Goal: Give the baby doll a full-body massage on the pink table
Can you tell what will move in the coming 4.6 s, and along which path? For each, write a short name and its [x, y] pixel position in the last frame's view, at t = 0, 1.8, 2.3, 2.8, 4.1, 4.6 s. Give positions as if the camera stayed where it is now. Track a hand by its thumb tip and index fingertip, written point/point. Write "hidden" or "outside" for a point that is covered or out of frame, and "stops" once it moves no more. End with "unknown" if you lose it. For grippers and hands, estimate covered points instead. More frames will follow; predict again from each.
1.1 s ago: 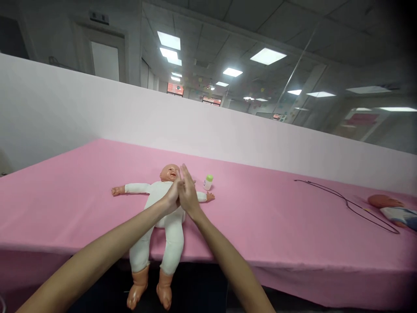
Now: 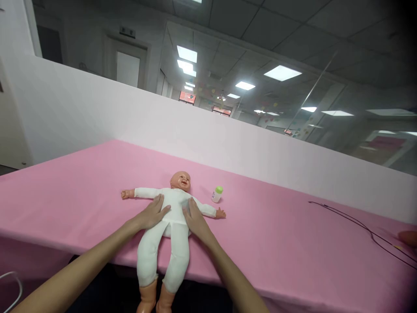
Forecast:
left hand: [171, 206]/[166, 196] [141, 293]/[154, 280] unknown
right hand: [182, 207]/[187, 199] [215, 214]/[215, 212] [215, 210]/[218, 209] [213, 202]/[213, 207] [197, 183]/[195, 186] [196, 200]/[198, 195]

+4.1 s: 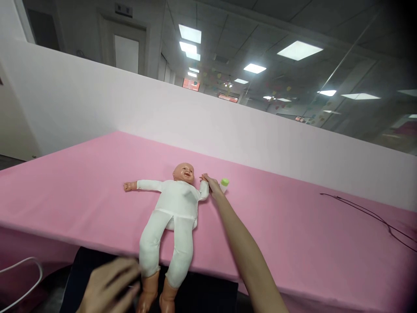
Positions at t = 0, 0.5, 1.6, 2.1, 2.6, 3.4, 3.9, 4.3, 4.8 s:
left hand: [134, 257]/[141, 251] [137, 189]/[130, 189] [157, 192]/[157, 187] [170, 175]/[164, 182] [162, 191]/[163, 187] [162, 192]/[162, 189] [166, 180]/[166, 180] stops
right hand: [202, 175]/[200, 178] [201, 193]/[203, 187] [203, 203]/[203, 199] [200, 189]/[199, 193] [200, 201]/[199, 196] stops

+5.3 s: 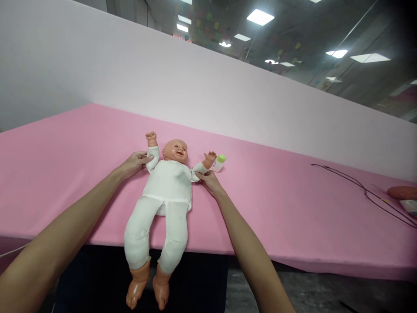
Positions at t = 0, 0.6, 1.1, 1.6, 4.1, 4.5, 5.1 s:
left hand: [155, 158]/[155, 161] [149, 177]/[149, 172] [155, 153]/[155, 160] [156, 162]/[156, 162] [153, 165]/[155, 156] [130, 149]/[117, 141] [127, 153]/[129, 151]
right hand: [194, 173]/[193, 173] [193, 182]/[191, 179] [194, 172]/[192, 173] [194, 173]/[192, 170] [197, 171]/[195, 165] [221, 158]/[221, 159] [221, 175]/[223, 178]

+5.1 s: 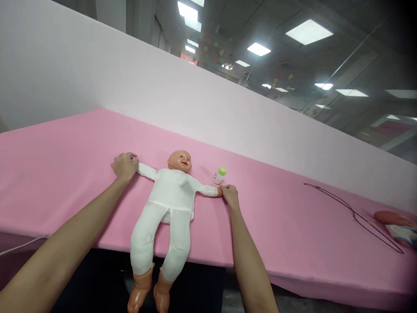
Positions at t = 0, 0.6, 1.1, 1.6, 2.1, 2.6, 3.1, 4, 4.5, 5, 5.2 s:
baby doll with white cloth body: [172, 197] [169, 196] [169, 196] [169, 196] [172, 196] [169, 198] [172, 195] [173, 198] [172, 199] [175, 205] [173, 204]
left hand: [134, 159]/[136, 157] [217, 169]/[216, 168] [228, 160]/[234, 173] [204, 161]/[217, 164] [177, 188]/[170, 176] [175, 203]/[173, 183] [173, 186]/[164, 173] [185, 194]/[177, 180] [180, 204]/[171, 186] [155, 218]/[157, 201] [132, 288]/[145, 277]
right hand: [221, 187]/[223, 190] [225, 176]/[228, 170] [222, 176]/[224, 166] [189, 181]/[196, 155] [176, 192]/[179, 178] [180, 203]/[186, 187] [187, 193]/[193, 184] [177, 196]/[181, 183] [179, 205]/[183, 190] [206, 192]/[209, 183] [222, 194]/[222, 194]

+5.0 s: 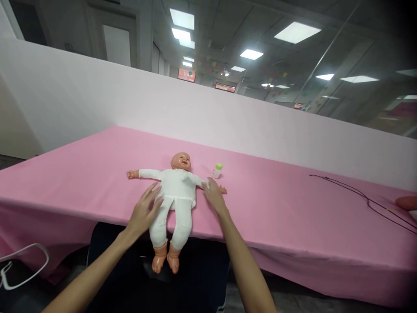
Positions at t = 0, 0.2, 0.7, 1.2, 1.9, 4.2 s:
left hand: [162, 199]/[163, 189] [148, 243]/[157, 235] [148, 262]/[161, 255] [162, 179]/[164, 177] [162, 190]/[163, 187] [131, 233]/[138, 228]
right hand: [203, 181]/[206, 176] [218, 183]/[219, 185] [222, 177]/[221, 184] [190, 174]/[192, 183] [193, 176]/[195, 183] [216, 170]/[216, 176]

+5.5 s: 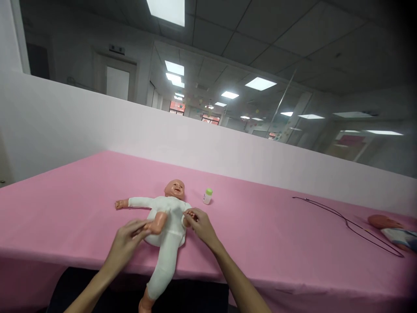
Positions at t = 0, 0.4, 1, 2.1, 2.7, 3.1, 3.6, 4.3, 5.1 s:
left hand: [151, 228]/[153, 225] [103, 296]/[110, 291] [147, 242]/[149, 236] [136, 270]/[140, 264] [137, 245]/[139, 241] [153, 213]/[154, 211] [132, 269]/[138, 259] outside/[146, 311] [142, 205]/[141, 199]
right hand: [186, 213]/[186, 216] [207, 199]/[209, 206] [204, 202]/[203, 204] [203, 197]/[204, 202] [201, 198]/[201, 203] [193, 196]/[192, 200] [209, 197]/[212, 203] [220, 217]/[223, 217] [159, 296]/[153, 279]

